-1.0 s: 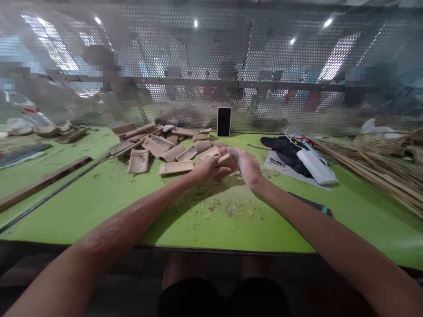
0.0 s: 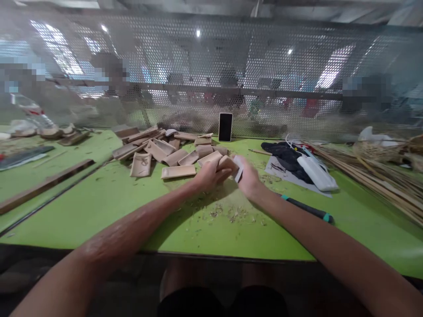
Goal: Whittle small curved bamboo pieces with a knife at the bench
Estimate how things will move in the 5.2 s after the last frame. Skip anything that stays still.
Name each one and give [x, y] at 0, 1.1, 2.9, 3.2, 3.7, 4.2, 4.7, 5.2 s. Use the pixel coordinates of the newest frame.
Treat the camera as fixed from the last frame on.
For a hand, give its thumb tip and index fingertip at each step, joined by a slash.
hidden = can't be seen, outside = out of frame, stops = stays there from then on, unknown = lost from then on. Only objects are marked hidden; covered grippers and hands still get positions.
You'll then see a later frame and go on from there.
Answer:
small curved bamboo piece: [226, 165] [224, 164] hidden [220, 171] [223, 167] stops
folded grey sandpaper: [239, 169] [244, 157] hidden hidden hidden [239, 162] [234, 163] [232, 163]
left hand: [230, 167]/[226, 166] [226, 167]/[232, 172] unknown
right hand: [238, 154]/[229, 156] [243, 149]/[232, 151] [218, 166]/[220, 150] [221, 166]/[223, 152] [223, 168]/[225, 152] [240, 158]/[232, 156] [236, 160]/[228, 161] [232, 161]/[224, 161]

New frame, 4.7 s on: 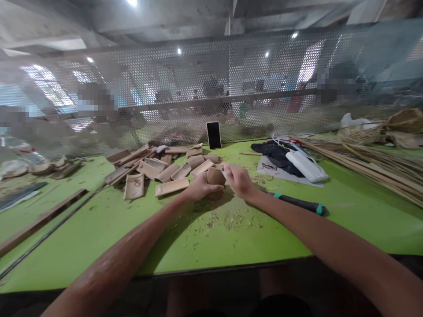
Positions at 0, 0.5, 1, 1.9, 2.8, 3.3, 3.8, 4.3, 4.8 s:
folded grey sandpaper: [224, 170] [222, 170] [223, 166] [218, 172] [217, 176] [224, 167] hidden hidden hidden
right hand: [225, 166]/[219, 169] [221, 168]/[214, 169] [221, 166]/[216, 168] [217, 169]/[219, 169] [212, 182]/[208, 165] [221, 167]/[217, 157] [214, 174]/[210, 165] [211, 174]/[210, 166] [213, 171]/[212, 168]

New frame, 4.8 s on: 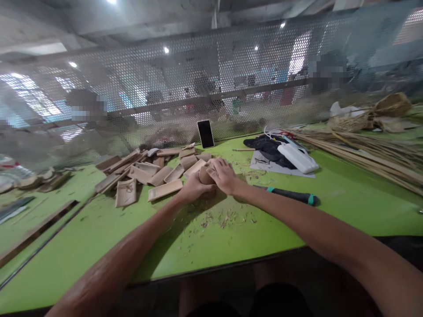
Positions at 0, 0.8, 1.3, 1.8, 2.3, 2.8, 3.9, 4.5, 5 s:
folded grey sandpaper: hidden hidden hidden [227, 156] [213, 168] [213, 165] hidden [215, 171] [213, 173]
left hand: [218, 186]/[214, 181] [217, 187]/[212, 181] [217, 187]/[211, 181] [217, 187]/[212, 181] [218, 186]/[215, 176] [218, 184]/[213, 175] [216, 186]/[211, 178] [203, 164]/[204, 165] [201, 163]/[204, 162]
right hand: [205, 169]/[204, 167] [209, 163]/[204, 166] [208, 162]/[204, 165] [224, 149]/[219, 152] [207, 167]/[207, 171] [207, 164]/[208, 167] unknown

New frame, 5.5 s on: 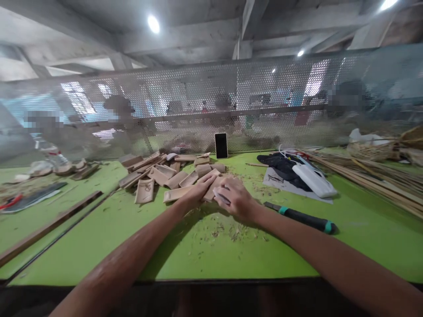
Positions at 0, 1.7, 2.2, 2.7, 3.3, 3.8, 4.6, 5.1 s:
small curved bamboo piece: [213, 189] hidden [215, 178] [220, 175] [221, 173] [217, 184] [216, 184] [219, 186]
folded grey sandpaper: [222, 198] [223, 203] [229, 191] hidden hidden hidden [227, 181] [226, 178]
right hand: [219, 193]/[217, 191] [216, 201]/[207, 188] [223, 190]/[215, 181] [231, 184]/[222, 178] [234, 184]/[221, 177] [216, 201]/[208, 200] [226, 181]/[219, 173] [222, 178]/[217, 172]

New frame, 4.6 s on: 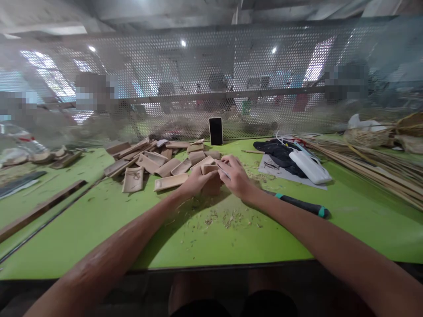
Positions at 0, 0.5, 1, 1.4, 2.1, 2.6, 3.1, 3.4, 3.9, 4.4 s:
small curved bamboo piece: [210, 172] [214, 174] [216, 175] [217, 176] [218, 173] [218, 176] [217, 183] [215, 186] stops
folded grey sandpaper: [222, 169] [221, 166] [221, 163] [223, 163] [223, 163] [238, 157] [227, 167] [231, 164] hidden hidden
left hand: [222, 171]/[222, 173] [224, 177]/[219, 179] [225, 178]/[223, 181] [226, 178]/[223, 182] [228, 178]/[226, 181] [228, 176]/[226, 177] [228, 177]/[222, 176] [227, 180]/[223, 177] [225, 182]/[223, 177] [226, 183]/[224, 180]
right hand: [220, 169]/[213, 161] [217, 165]/[211, 159] [221, 160]/[219, 160] [222, 161]/[221, 162] [222, 160]/[221, 163] [235, 152]/[234, 159] [223, 165]/[219, 168] [228, 160]/[221, 158] [214, 172]/[205, 169] [215, 169]/[205, 169]

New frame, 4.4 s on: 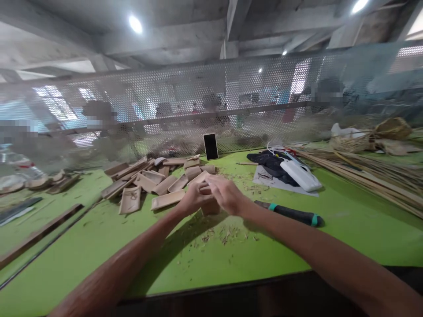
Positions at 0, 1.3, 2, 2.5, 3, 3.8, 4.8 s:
small curved bamboo piece: [210, 201] [211, 200] [217, 187] [226, 184] [214, 183] [214, 184] [216, 186]
folded grey sandpaper: hidden [221, 187] [228, 182] [237, 186] [233, 187] [225, 183] [225, 184]
left hand: [220, 196]/[218, 194] [221, 196]/[223, 193] [215, 180]/[218, 179] [226, 184]/[229, 176] [221, 186]/[208, 162] [221, 189]/[224, 181] [225, 188]/[224, 184]
right hand: [209, 184]/[199, 183] [218, 184]/[219, 189] [226, 172]/[222, 180] [228, 178]/[221, 181] [225, 182]/[218, 176] [220, 184]/[218, 179] [220, 182]/[215, 181]

